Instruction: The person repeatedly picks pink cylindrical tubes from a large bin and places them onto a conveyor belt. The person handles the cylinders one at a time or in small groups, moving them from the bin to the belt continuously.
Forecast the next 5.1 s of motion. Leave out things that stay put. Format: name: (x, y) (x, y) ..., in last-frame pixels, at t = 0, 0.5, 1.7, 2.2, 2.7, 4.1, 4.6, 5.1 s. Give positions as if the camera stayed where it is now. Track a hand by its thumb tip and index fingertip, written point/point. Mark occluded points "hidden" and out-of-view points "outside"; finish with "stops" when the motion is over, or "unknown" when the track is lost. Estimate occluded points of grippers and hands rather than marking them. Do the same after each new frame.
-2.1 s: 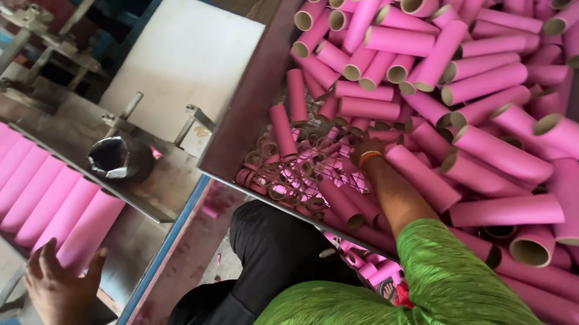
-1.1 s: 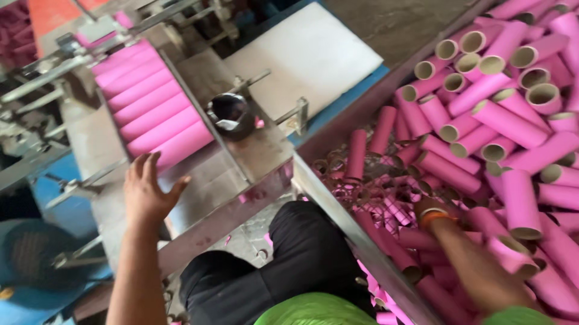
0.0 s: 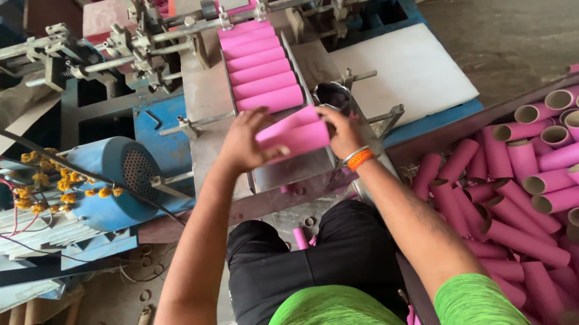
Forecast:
pair of pink tubes: (293, 134) (291, 128) (283, 103) (277, 104) (264, 93) hidden hidden hidden
pair of pink tubes: hidden hidden hidden (459, 212) (344, 125) (261, 98) (268, 102) (280, 90)
left hand: (281, 151)/(272, 122) (284, 150)/(277, 124) (280, 136)/(266, 112) (286, 138)/(267, 118) (286, 148)/(265, 108) (254, 140)/(240, 113) (261, 140)/(247, 113) (278, 135)/(265, 106)
right hand: (325, 128)/(318, 112) (446, 165)/(448, 155) (400, 237)/(393, 231) (467, 197)/(471, 191) (379, 98)/(381, 92) (504, 251)/(538, 245) (492, 240)/(497, 230) (435, 230)/(434, 204)

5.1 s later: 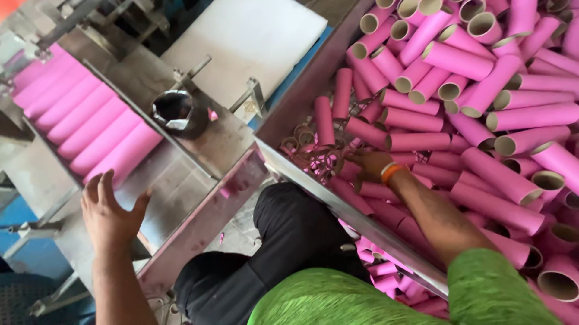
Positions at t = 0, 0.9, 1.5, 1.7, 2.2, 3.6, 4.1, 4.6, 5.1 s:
pair of pink tubes: (116, 152) (76, 141) (76, 141) (76, 141) (76, 141) (76, 141) (76, 141) (76, 141) hidden
pair of pink tubes: hidden (174, 169) (153, 188) (158, 175) (122, 158) (107, 147) (90, 127) stops
pink tube: hidden hidden hidden hidden hidden hidden (339, 140) (187, 171) (123, 158)
left hand: (148, 193)/(111, 176) (147, 211)/(104, 169) (166, 189)/(140, 163) (173, 205)/(152, 169) (144, 195)/(104, 165) (139, 191)/(105, 174) (143, 186)/(106, 173) (186, 194)/(159, 162) (143, 191)/(109, 168)
right hand: (355, 183)/(345, 160) (163, 130)/(174, 121) (172, 169)/(168, 160) (225, 149)/(224, 138) (373, 149)/(376, 138) (322, 153)/(308, 139) (331, 114)/(319, 111) (168, 157)/(151, 156) (333, 119)/(339, 107)

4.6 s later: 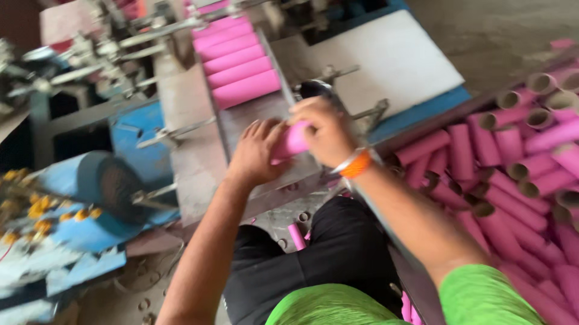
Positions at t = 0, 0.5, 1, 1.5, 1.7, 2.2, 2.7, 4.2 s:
pink tube: (288, 143) (232, 110) (227, 101) (227, 86) (227, 86) (227, 86) (227, 86) hidden
pair of pink tubes: hidden hidden hidden hidden (416, 141) (402, 147) (454, 112) (223, 61)
left hand: (285, 161)/(277, 125) (244, 144)/(231, 113) (245, 142)/(232, 113) (247, 142)/(236, 114) (250, 144)/(237, 115) (252, 141)/(236, 114) (250, 138)/(229, 109) (235, 138)/(219, 116)
right hand: (306, 124)/(297, 118) (419, 152)/(429, 143) (406, 159)/(422, 148) (400, 151)/(432, 131) (381, 163)/(424, 139) (371, 168)/(385, 151) (503, 110)/(497, 112) (432, 202)/(428, 193)

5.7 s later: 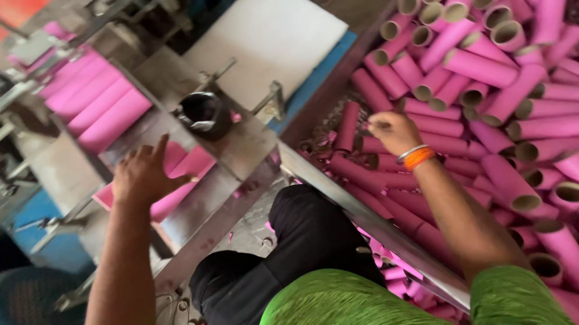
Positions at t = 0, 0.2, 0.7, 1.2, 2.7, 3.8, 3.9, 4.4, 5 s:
pair of pink tubes: (165, 179) (170, 181) (178, 165) (159, 146) (106, 109) (106, 109) (106, 109) hidden hidden
pair of pink tubes: hidden hidden hidden (409, 103) (133, 142) (116, 131) stops
pink tube: hidden hidden hidden hidden hidden (338, 86) (259, 123) (148, 167) (127, 147)
left hand: (196, 179)/(166, 132) (191, 158)/(166, 124) (188, 196)/(160, 147) (177, 168)/(128, 140) (142, 186)/(110, 171) (201, 192)/(153, 154) (217, 195)/(169, 154) (156, 186)/(134, 167) (154, 188)/(129, 178)
right hand: (368, 129)/(370, 122) (388, 152)/(385, 132) (375, 149)/(372, 139) (423, 93)/(420, 79) (384, 161)/(380, 146) (362, 87)/(362, 89) (292, 119)/(288, 122) (361, 141)/(362, 130) (399, 168)/(408, 150)

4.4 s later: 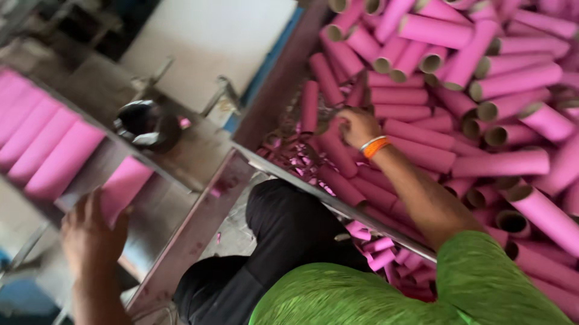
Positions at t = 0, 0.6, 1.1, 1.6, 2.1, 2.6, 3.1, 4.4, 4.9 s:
pink tube: (119, 191) (92, 175) (96, 164) (96, 164) hidden hidden hidden hidden hidden
pair of pink tubes: hidden hidden (407, 112) (141, 199) (107, 177) (87, 178) (50, 159) stops
pair of pink tubes: hidden hidden hidden hidden hidden hidden hidden (105, 196) (88, 179)
left hand: (130, 211)/(102, 195) (128, 213)/(99, 207) (144, 204)/(110, 188) (175, 223)/(114, 178) (136, 211)/(95, 175) (108, 217)/(70, 211) (116, 214)/(77, 203) (127, 217)/(77, 197) (117, 209)/(72, 200)
right hand: (336, 129)/(335, 117) (381, 149)/(387, 129) (394, 95)/(391, 76) (161, 160)/(150, 160) (379, 129)/(379, 120) (356, 120)/(361, 108) (387, 101)/(387, 98) (338, 141)/(334, 120) (312, 159)/(309, 154)

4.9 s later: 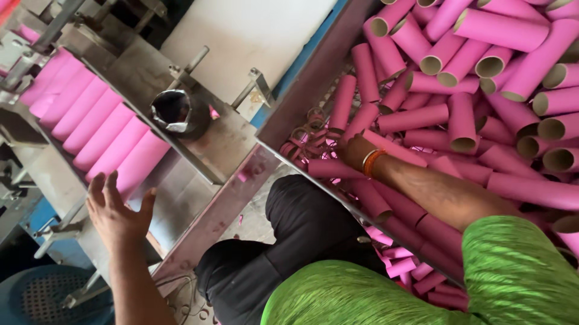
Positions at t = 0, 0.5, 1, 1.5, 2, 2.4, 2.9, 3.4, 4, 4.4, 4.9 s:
pair of pink tubes: (127, 158) (128, 166) (107, 155) (107, 155) hidden hidden hidden hidden hidden hidden hidden
pair of pink tubes: hidden (355, 94) (170, 178) (143, 176) (131, 172) (124, 161) (128, 176) (123, 169) hidden hidden hidden
pair of pink tubes: hidden hidden hidden hidden hidden hidden (274, 100) (173, 190) (143, 174) (146, 173) (141, 171)
left hand: (151, 190)/(113, 178) (154, 200)/(112, 184) (188, 211)/(135, 171) (162, 205)/(113, 174) (153, 198)/(109, 183) (151, 200)/(106, 181) (154, 207)/(108, 186) (195, 212)/(159, 179) (169, 204)/(127, 182) stops
right hand: (341, 154)/(338, 149) (368, 73)/(366, 64) (171, 152)/(166, 144) (401, 129)/(405, 118) (344, 134)/(338, 121) (359, 177)/(351, 173) (300, 80)/(304, 59) (229, 137)/(227, 128) (352, 157)/(351, 144) (327, 153)/(322, 132) (376, 56)/(388, 51)

